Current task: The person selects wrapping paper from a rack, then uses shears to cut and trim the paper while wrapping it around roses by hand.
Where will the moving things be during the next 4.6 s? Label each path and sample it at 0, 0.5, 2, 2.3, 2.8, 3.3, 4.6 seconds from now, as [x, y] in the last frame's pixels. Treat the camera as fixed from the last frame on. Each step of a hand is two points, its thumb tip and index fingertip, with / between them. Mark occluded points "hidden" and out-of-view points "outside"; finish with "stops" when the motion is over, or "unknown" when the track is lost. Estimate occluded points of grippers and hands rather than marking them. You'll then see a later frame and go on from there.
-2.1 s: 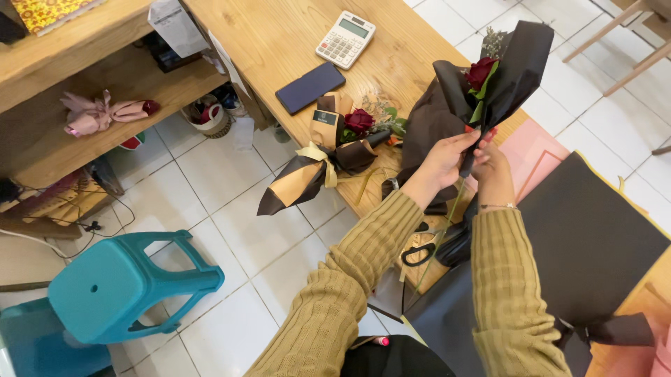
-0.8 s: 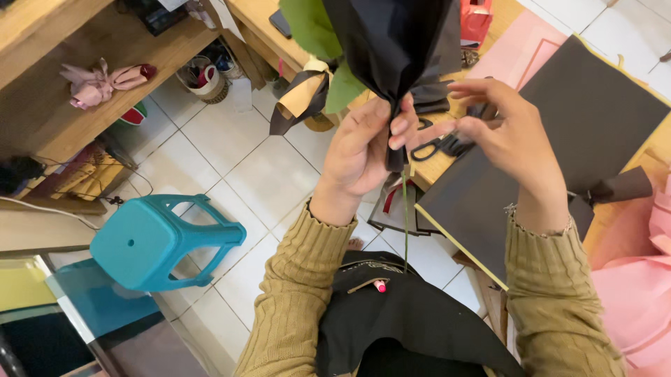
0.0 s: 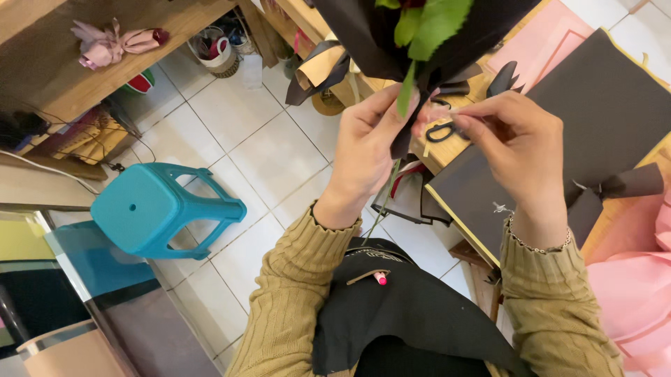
red rose bouquet in black wrapping paper: [425, 37] [439, 59] [474, 63] [474, 66] [437, 60] [430, 84] [440, 115]
left hand: [411, 95]/[434, 95] [418, 107]/[422, 136] [402, 121]/[410, 134] [404, 121]/[408, 140] [403, 116]/[412, 137] [394, 135]/[398, 162] [374, 160]/[378, 178]
right hand: [457, 115]/[458, 116] [436, 109]/[451, 117] [451, 119]/[494, 154] [440, 117]/[455, 141] [446, 116]/[439, 127] [420, 143]/[432, 154] [426, 151]/[443, 176]

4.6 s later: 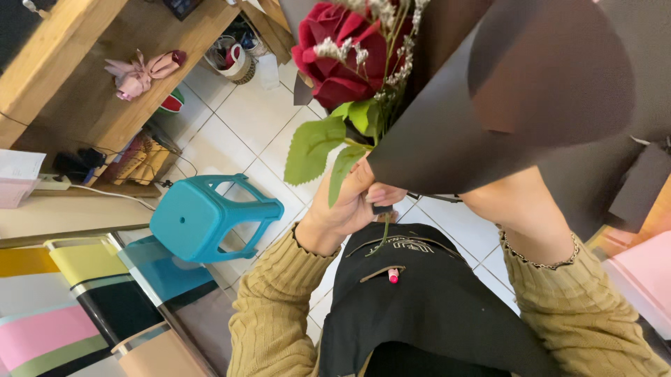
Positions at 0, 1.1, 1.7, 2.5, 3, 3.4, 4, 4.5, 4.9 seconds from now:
red rose bouquet in black wrapping paper: [440, 99] [417, 93] [520, 116] [523, 81] outside [373, 19] [377, 48] [389, 54] [387, 52]
left hand: [375, 160]/[381, 178] [385, 189]/[394, 206] [449, 193]/[456, 214] [461, 162]/[483, 169] [350, 33]/[357, 26] [361, 46]/[352, 32] [363, 61]/[357, 45] [354, 65]/[355, 54] [351, 66]/[351, 56]
right hand: [432, 140]/[453, 165] [408, 172]/[442, 186] [441, 173]/[439, 167] [461, 237]/[458, 243] [397, 66]/[399, 53] [383, 35]/[395, 24] [383, 45]/[386, 56] [364, 63]/[381, 42] [360, 56]/[382, 62]

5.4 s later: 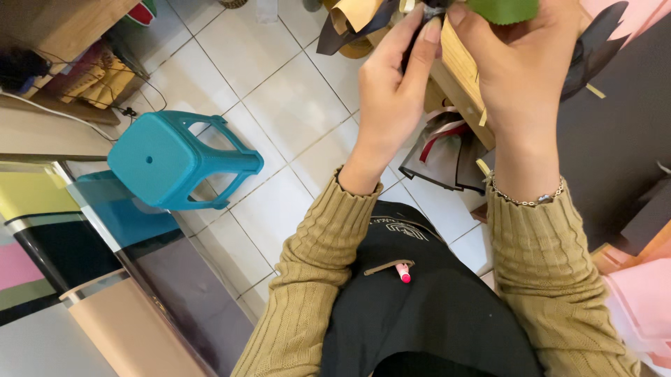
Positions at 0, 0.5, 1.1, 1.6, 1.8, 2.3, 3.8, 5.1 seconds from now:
red rose bouquet in black wrapping paper: [477, 8] [457, 18] [445, 20] outside outside outside outside [483, 6]
strip of clear tape: hidden [434, 23] [427, 32] [433, 47] [435, 52] [441, 66] [474, 56] [428, 66]
left hand: [432, 29]/[441, 9] [422, 37]/[417, 36] [411, 44]/[411, 43] [435, 67]/[429, 77] [436, 72]/[429, 79] [420, 79]/[441, 73] [465, 72]/[462, 52] [427, 77]/[416, 73]
right hand: outside/[475, 10] [457, 39]/[459, 41] [470, 49]/[459, 51] [467, 56]/[461, 31] [467, 50]/[461, 28] [466, 65]/[462, 67] [470, 57]/[465, 45] [447, 67]/[456, 79]

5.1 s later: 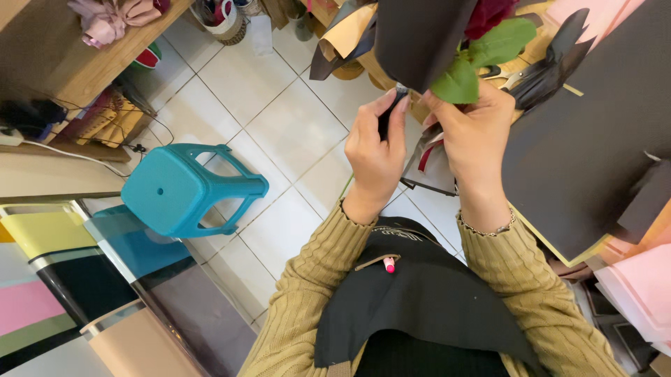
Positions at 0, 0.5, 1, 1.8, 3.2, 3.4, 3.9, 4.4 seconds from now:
red rose bouquet in black wrapping paper: [446, 37] [427, 41] [419, 65] [452, 73] [432, 73] [443, 72] [445, 62] [456, 61]
left hand: [404, 101]/[394, 98] [398, 119]/[393, 117] [390, 127]/[394, 118] [407, 131]/[396, 126] [409, 133]/[409, 140] [414, 132]/[412, 136] [416, 121]/[413, 116] [432, 121]/[429, 120]
right hand: [422, 90]/[431, 100] [421, 99]/[435, 97] [443, 125]/[449, 131] [520, 131]/[552, 132] [568, 83]/[579, 52] [546, 103]/[569, 90] [569, 104]/[573, 110] [414, 155]/[428, 152]

